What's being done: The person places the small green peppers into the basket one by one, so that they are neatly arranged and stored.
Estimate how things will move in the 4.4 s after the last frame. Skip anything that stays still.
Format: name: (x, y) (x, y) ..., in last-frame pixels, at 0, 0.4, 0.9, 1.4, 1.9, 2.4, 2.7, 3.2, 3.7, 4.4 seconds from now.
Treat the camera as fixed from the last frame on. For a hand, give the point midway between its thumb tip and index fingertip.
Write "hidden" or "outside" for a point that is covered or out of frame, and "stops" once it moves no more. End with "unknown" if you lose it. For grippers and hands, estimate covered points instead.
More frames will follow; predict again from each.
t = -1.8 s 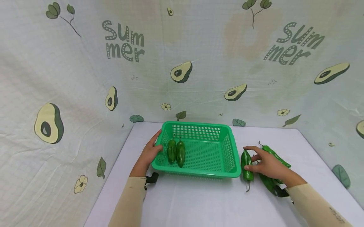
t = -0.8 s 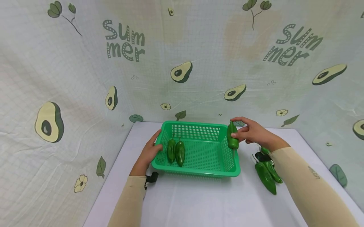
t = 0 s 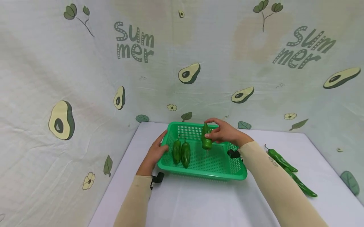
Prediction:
short green pepper: (206, 137) (198, 138) (195, 141) (194, 144) (194, 148) (194, 151) stops
right hand: (207, 129) (199, 130) (195, 134) (194, 137) (195, 141) (196, 144) stops

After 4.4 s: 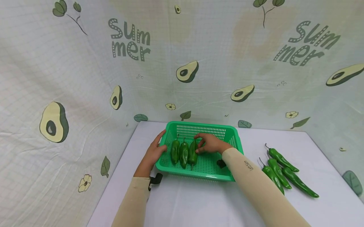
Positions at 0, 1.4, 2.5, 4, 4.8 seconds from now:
right hand: (196, 146) (200, 146) (252, 150) (274, 177) (272, 177)

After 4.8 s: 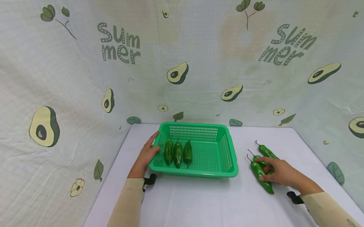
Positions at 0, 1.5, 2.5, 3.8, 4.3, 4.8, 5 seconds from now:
tapered green pepper: (261, 177) (256, 177) (254, 174) (228, 140) (209, 138) (194, 141) (190, 142)
right hand: (261, 172) (257, 171) (255, 167) (228, 134) (210, 131) (193, 134) (190, 136)

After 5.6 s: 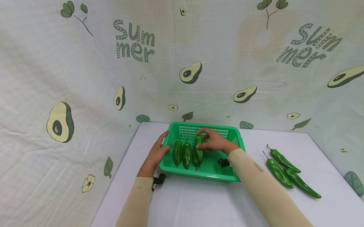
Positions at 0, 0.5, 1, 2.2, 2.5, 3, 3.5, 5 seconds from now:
tapered green pepper: (198, 149) (198, 151) (198, 152) (200, 155) stops
right hand: (198, 142) (198, 144) (199, 147) (202, 150) (202, 150) (202, 150) (203, 146) (280, 166)

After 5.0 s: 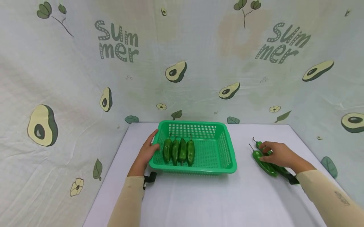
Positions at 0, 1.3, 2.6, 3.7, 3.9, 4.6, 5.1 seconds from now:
slightly curved green pepper: (263, 163) (261, 164) (248, 151) (222, 129) (214, 130) (194, 137) (191, 144)
right hand: (263, 157) (259, 162) (250, 145) (223, 122) (215, 124) (195, 131) (191, 138)

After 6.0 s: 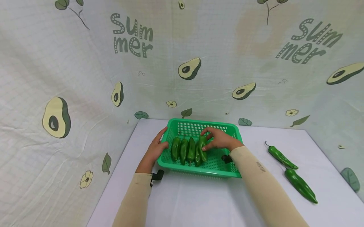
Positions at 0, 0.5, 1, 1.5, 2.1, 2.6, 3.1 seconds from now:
right hand: (202, 143) (206, 147) (207, 148) (206, 147) (207, 145) (216, 140) (248, 147)

